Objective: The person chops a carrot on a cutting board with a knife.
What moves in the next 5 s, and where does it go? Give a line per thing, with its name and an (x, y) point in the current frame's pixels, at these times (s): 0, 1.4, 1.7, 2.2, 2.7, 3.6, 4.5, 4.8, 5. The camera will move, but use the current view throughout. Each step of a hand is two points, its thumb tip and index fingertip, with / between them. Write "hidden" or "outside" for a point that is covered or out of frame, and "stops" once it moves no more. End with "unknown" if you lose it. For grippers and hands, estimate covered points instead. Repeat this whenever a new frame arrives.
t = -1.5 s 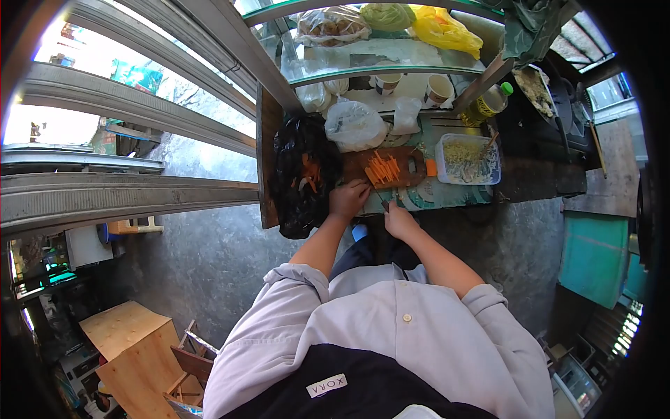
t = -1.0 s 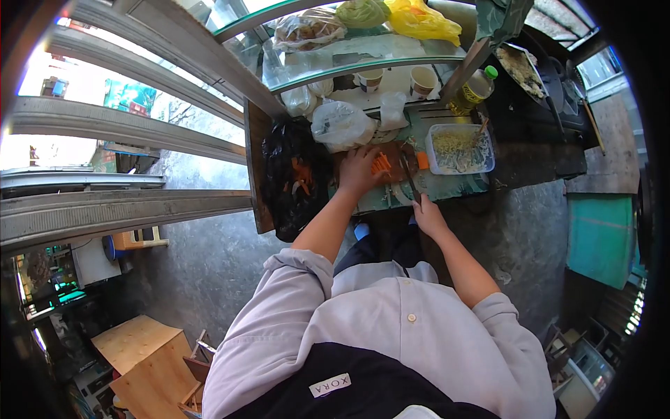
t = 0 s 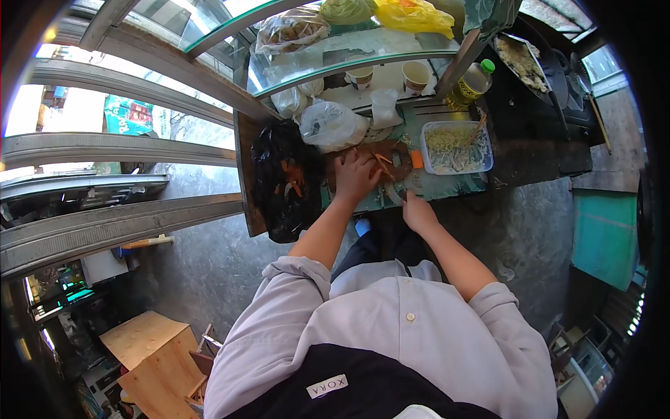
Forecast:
kitchen knife: (394, 193) (389, 190) (391, 191) (391, 191) (391, 192) (391, 190) (398, 177) (397, 181) (385, 185)
bunch of cut carrot: (376, 166) (366, 162) (366, 162) (366, 161) (365, 162) (369, 163) (367, 162) (364, 169) (361, 168)
left hand: (377, 172)/(374, 163) (374, 189)/(373, 170) (373, 191)/(373, 170) (371, 190)/(373, 171) (371, 190)/(372, 171) (372, 187)/(373, 168) (372, 186)/(375, 167) (347, 181)/(342, 163) (355, 181)/(349, 163)

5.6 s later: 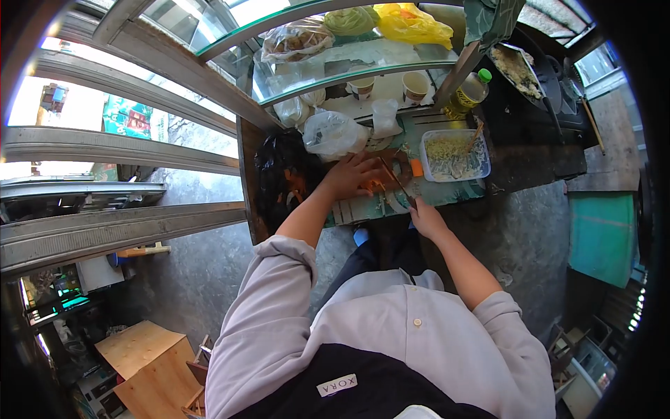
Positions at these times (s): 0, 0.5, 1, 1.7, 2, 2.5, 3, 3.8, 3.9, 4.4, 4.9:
kitchen knife: (399, 184) (401, 178) (414, 176) (401, 184) (395, 182) (391, 183) (383, 177) stops
left hand: (370, 190)/(381, 168) (382, 172)/(369, 159) (395, 166)/(393, 159) (365, 185)/(360, 172) (375, 188)/(368, 162) (379, 183)/(373, 164) (376, 177)/(375, 171) (372, 184)/(369, 170) stops
right hand: (411, 208)/(416, 203) (408, 200)/(413, 197) (418, 201)/(423, 199) (406, 204)/(410, 201) (404, 200)/(407, 195) (395, 199)/(400, 197) stops

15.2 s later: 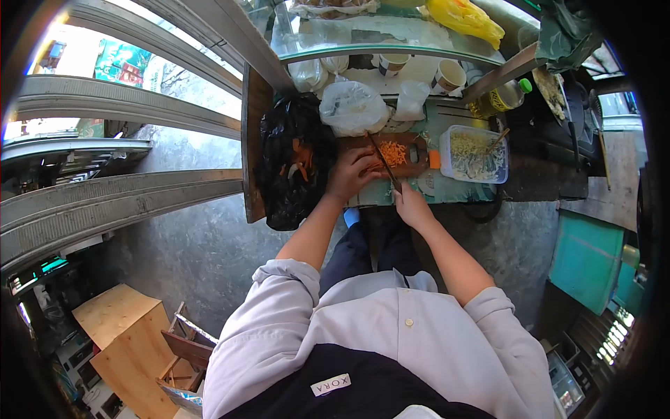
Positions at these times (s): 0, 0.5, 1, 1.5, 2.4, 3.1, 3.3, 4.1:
left hand: (378, 172)/(374, 159) (376, 169)/(373, 163) (377, 172)/(375, 165) (376, 172)/(371, 166) (373, 170)/(369, 167) (371, 172)/(368, 169) stops
right hand: (396, 193)/(401, 183) (392, 193)/(398, 188) (393, 191)/(399, 186) (391, 198)/(397, 193) stops

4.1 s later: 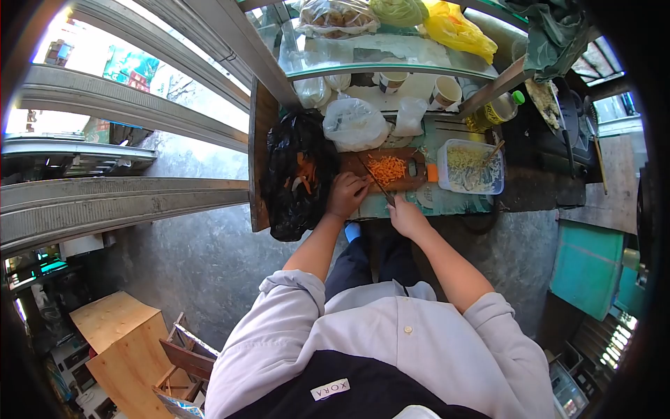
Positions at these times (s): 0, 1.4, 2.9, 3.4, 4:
kitchen knife: (377, 182) (371, 189) (408, 181) (415, 171) (406, 188)
left hand: (368, 186)/(365, 184) (361, 188)/(358, 186) (351, 181)/(343, 168) (342, 167)/(333, 161) (353, 173)/(335, 166)
right hand: (389, 207)/(394, 203) (384, 210)/(389, 207) (402, 201)/(408, 194) (417, 194)/(421, 195) (412, 204)/(416, 206)

